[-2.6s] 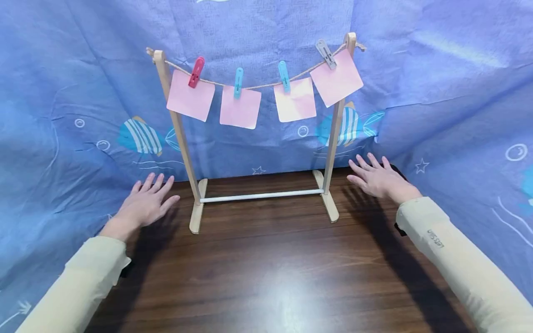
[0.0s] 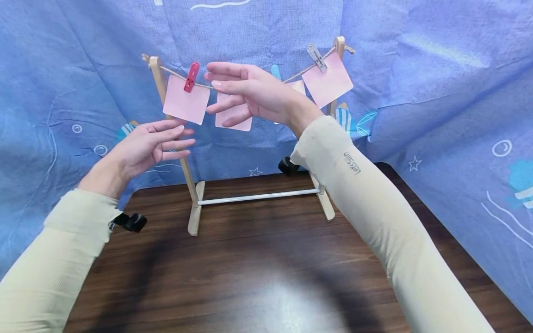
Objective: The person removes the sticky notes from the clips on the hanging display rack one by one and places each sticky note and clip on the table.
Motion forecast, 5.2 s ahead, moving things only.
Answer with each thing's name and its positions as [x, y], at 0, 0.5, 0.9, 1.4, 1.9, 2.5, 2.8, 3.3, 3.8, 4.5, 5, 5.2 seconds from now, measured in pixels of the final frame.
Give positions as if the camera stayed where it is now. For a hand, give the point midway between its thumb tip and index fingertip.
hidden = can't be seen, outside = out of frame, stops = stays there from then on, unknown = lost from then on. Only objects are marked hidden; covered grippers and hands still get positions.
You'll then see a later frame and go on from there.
pink sticky note: [186, 100] [186, 100] [186, 100] [181, 103] [180, 104] [180, 101] [179, 102] [180, 100] [182, 102] [186, 112] [186, 121] [189, 131]
red plastic clip: [192, 77] [192, 77] [192, 78] [190, 81] [189, 84] [190, 82] [189, 82] [190, 81] [199, 70] [216, 88] [230, 119] [239, 126]
left hand: [182, 124] [182, 116] [183, 118] [177, 119] [177, 119] [176, 116] [175, 116] [173, 115] [176, 117] [178, 126] [177, 136] [179, 144]
right hand: [209, 75] [199, 72] [193, 70] [192, 70] [185, 64] [185, 69] [186, 70] [188, 67] [202, 56] [219, 73] [228, 109] [238, 116]

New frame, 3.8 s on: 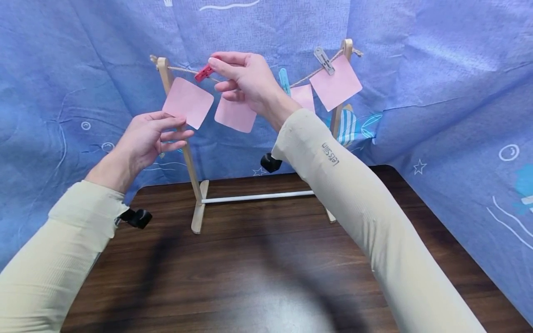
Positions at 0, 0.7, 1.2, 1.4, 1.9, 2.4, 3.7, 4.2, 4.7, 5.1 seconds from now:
pink sticky note: [188, 103] [192, 112] [192, 121] [195, 131] [210, 162] [215, 182] [215, 211] [216, 214] stops
red plastic clip: [207, 71] [224, 89] [237, 120] [246, 128] [276, 152] [299, 171] [313, 200] [312, 203] [311, 209] [310, 209]
left hand: [182, 117] [185, 126] [184, 136] [185, 144] [196, 168] [201, 187] [204, 213] [205, 215] stops
right hand: [209, 57] [226, 74] [235, 110] [244, 117] [277, 146] [304, 169] [318, 201] [316, 205] [314, 209] [315, 209]

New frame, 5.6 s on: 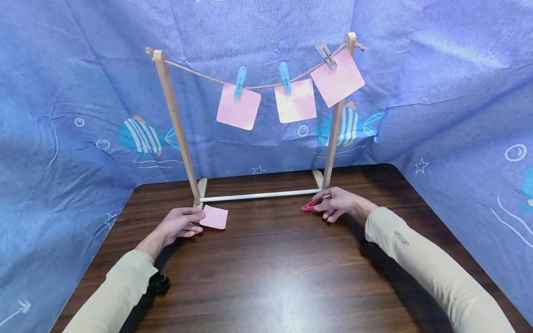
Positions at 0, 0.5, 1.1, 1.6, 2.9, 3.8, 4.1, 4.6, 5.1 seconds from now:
left hand: [203, 216] [201, 214] [201, 214] [203, 213] [225, 167] [220, 114] [216, 108] [221, 105] [224, 107]
right hand: [315, 205] [315, 206] [315, 205] [315, 196] [286, 158] [272, 110] [269, 91] [262, 79] [257, 76]

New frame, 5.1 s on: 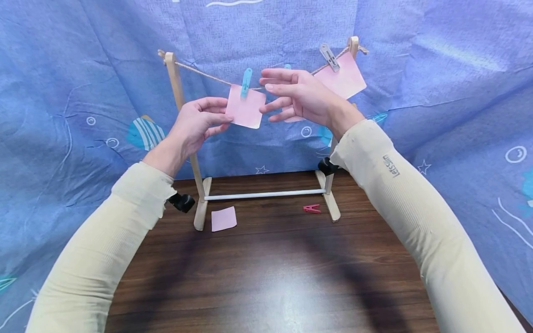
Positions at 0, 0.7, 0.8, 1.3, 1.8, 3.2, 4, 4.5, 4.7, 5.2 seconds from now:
pink sticky note: [245, 106] [247, 110] [247, 110] [246, 112] [245, 114] [244, 117] [241, 117] [245, 110] stops
light blue plastic clip: [247, 82] [247, 82] [247, 82] [247, 82] [245, 90] [246, 90] [247, 92] [247, 86] [249, 85] [257, 71]
left hand: [231, 108] [234, 114] [235, 114] [235, 116] [234, 119] [233, 121] [231, 121] [233, 115] [232, 113] [228, 113]
right hand: [263, 78] [259, 82] [258, 83] [256, 81] [248, 82] [242, 79] [246, 88] [252, 79] [255, 76] [268, 64]

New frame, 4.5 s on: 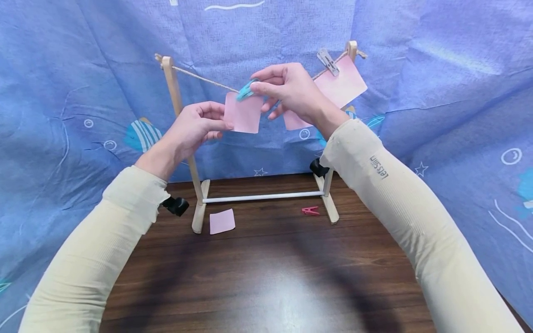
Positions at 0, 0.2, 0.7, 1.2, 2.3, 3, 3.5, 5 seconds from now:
pink sticky note: [243, 113] [247, 112] [244, 114] [238, 121] [237, 163] [230, 204] [223, 225] [222, 247]
light blue plastic clip: [246, 91] [248, 89] [256, 75] [267, 102] [287, 152] [298, 186] [305, 207] [314, 228]
left hand: [232, 118] [231, 116] [226, 116] [221, 124] [220, 169] [214, 205] [209, 229] [204, 244]
right hand: [250, 82] [253, 80] [266, 67] [276, 95] [298, 153] [306, 187] [311, 208] [319, 225]

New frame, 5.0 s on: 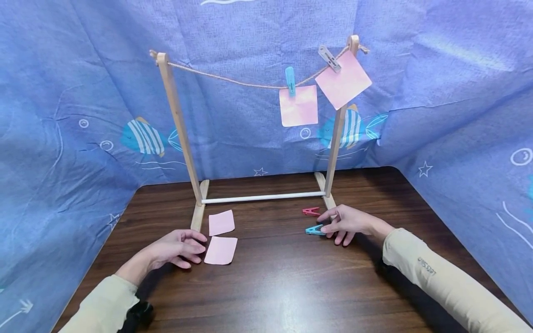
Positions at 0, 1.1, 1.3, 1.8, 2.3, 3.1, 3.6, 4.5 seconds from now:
left hand: [203, 247] [207, 243] [209, 238] [220, 212] [233, 184] [255, 127] [274, 110] [288, 109]
right hand: [321, 227] [324, 215] [326, 214] [318, 199] [312, 168] [309, 86] [303, 65] [291, 68]

